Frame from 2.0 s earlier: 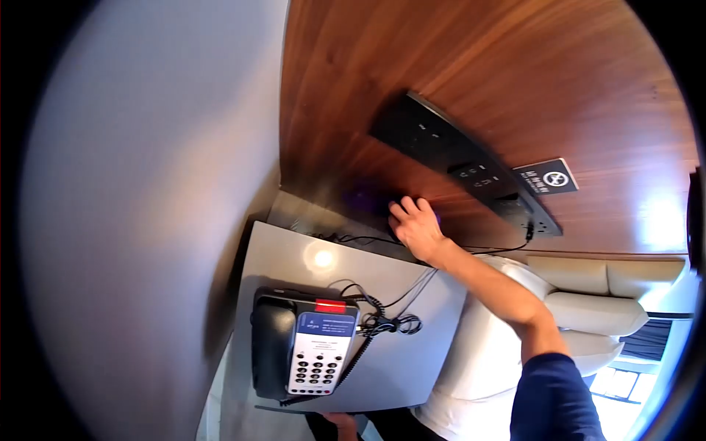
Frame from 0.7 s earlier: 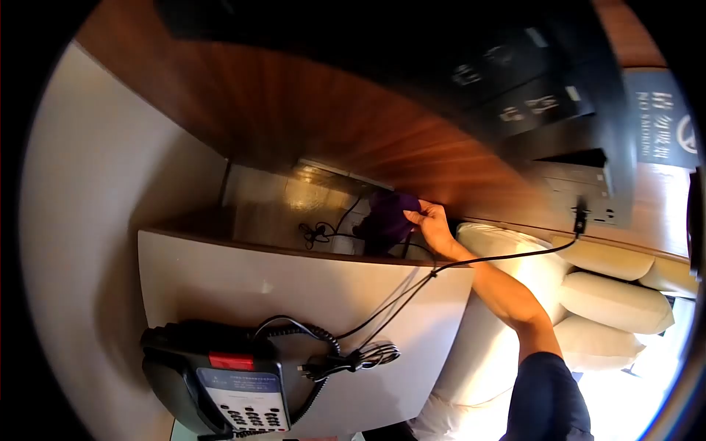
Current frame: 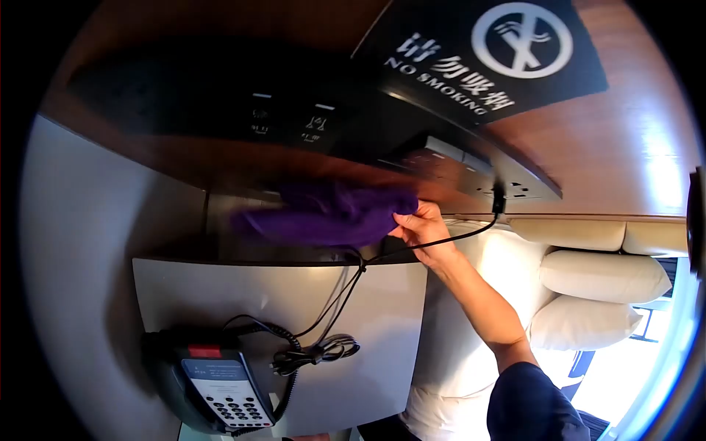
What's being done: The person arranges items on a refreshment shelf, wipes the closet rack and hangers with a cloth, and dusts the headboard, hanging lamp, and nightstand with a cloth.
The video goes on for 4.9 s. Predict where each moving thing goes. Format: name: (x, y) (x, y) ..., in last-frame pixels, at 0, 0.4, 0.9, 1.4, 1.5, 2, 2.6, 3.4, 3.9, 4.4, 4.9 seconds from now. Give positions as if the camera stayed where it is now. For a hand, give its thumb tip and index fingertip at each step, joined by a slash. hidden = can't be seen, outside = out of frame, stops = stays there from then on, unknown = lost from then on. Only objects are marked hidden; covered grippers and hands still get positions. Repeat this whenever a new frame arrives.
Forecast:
purple cleaning cloth: (325, 216) (419, 229) (626, 232) (486, 295) (377, 350) (360, 354) (360, 354) (363, 431) (428, 296) (371, 422) outside
grey-topped nightstand: (289, 342) (289, 342) (289, 342) (289, 342) (289, 342) (283, 335) (295, 317) (286, 323) stops
telephone base with white keypad: (221, 384) (221, 384) (221, 384) (221, 384) (221, 384) (221, 384) (221, 384) (221, 384) (221, 384) (221, 384) (268, 407)
black telephone handset: (171, 380) (171, 380) (171, 380) (171, 380) (171, 380) (171, 380) (171, 380) (171, 380) (171, 380) (171, 380) (218, 420)
bundled black charging cable: (316, 354) (316, 354) (316, 354) (316, 354) (316, 354) (316, 354) (316, 354) (367, 359) (386, 365) stops
left hand: (297, 406)/(282, 393) (292, 421)/(283, 403) (276, 425)/(288, 401) (275, 425)/(290, 402) (276, 425)/(290, 401) (276, 428)/(288, 404) (279, 422)/(303, 409) (368, 373)/(346, 369) (181, 433)/(151, 410) (175, 408)/(164, 380) outside/(214, 428)
right hand: (395, 215)/(386, 205) (477, 223)/(485, 215) (674, 236)/(672, 220) (518, 310)/(514, 277) (427, 330)/(420, 302) (376, 252)/(386, 264) (357, 399)/(359, 377) outside/(380, 434) (448, 328)/(447, 316) outside/(376, 419) outside

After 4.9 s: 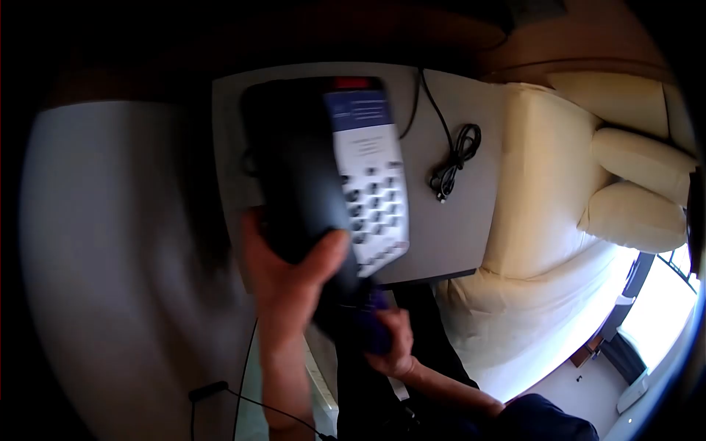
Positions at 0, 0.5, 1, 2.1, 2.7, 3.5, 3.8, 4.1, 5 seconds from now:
purple cleaning cloth: (362, 320) (301, 140) (277, 295) (404, 302) (411, 306) (317, 359) (329, 354) (365, 306) (411, 137)
telephone base with white keypad: (355, 176) (472, 179) (413, 166) (356, 153) stops
black telephone handset: (298, 182) (421, 192) (357, 184) (301, 158) stops
left hand: (343, 234)/(289, 201) (458, 232)/(405, 209) (374, 211)/(351, 190) (251, 217)/(248, 225) (225, 257)/(220, 245) (286, 376)/(296, 351) (307, 379)/(301, 361) (287, 364)/(277, 332) (293, 236)/(255, 221)
right hand: (363, 339)/(372, 308) (278, 155)/(281, 94) (295, 323)/(262, 316) (421, 299)/(421, 291) (425, 314)/(409, 292) (299, 377)/(289, 345) (335, 393)/(307, 346) (354, 361)/(332, 314) (372, 207)/(360, 136)

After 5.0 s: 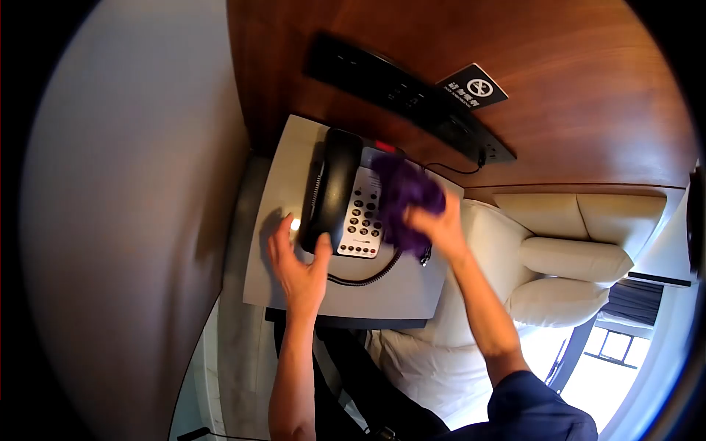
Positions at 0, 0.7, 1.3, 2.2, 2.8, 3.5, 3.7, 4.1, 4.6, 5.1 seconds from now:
purple cleaning cloth: (406, 204) (389, 204) (360, 178) (361, 196) (362, 176) (384, 348) (381, 366) (367, 365) outside outside
black telephone handset: (332, 190) (298, 209) (300, 205) (307, 212) (309, 210) (355, 178) (346, 183) stops
left hand: (320, 237)/(292, 216) (320, 243)/(293, 230) (324, 240)/(308, 236) (324, 252)/(312, 248) (327, 250)/(313, 247) (360, 215)/(332, 167) (349, 222)/(305, 183) (271, 397)/(266, 391) outside outside
right hand: (394, 226)/(395, 187) (394, 226)/(389, 176) (370, 188)/(370, 149) (378, 205)/(363, 182) (360, 178)/(378, 170) (389, 352)/(381, 331) (380, 370)/(370, 344) (380, 382)/(369, 347) outside unknown

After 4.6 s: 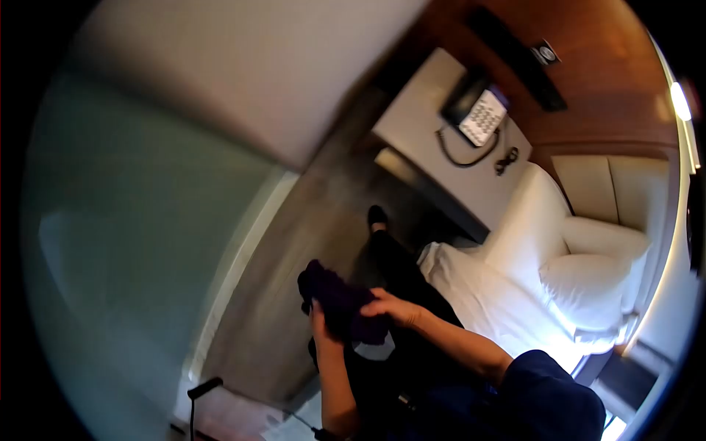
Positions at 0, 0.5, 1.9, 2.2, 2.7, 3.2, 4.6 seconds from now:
purple cleaning cloth: (340, 304) outside outside outside outside outside (77, 312)
left hand: (311, 301)/(326, 283) outside outside outside outside outside/(129, 440) (65, 311)/(66, 305)
right hand: (364, 312)/(347, 302) outside outside outside outside outside/(135, 440) (76, 313)/(80, 309)

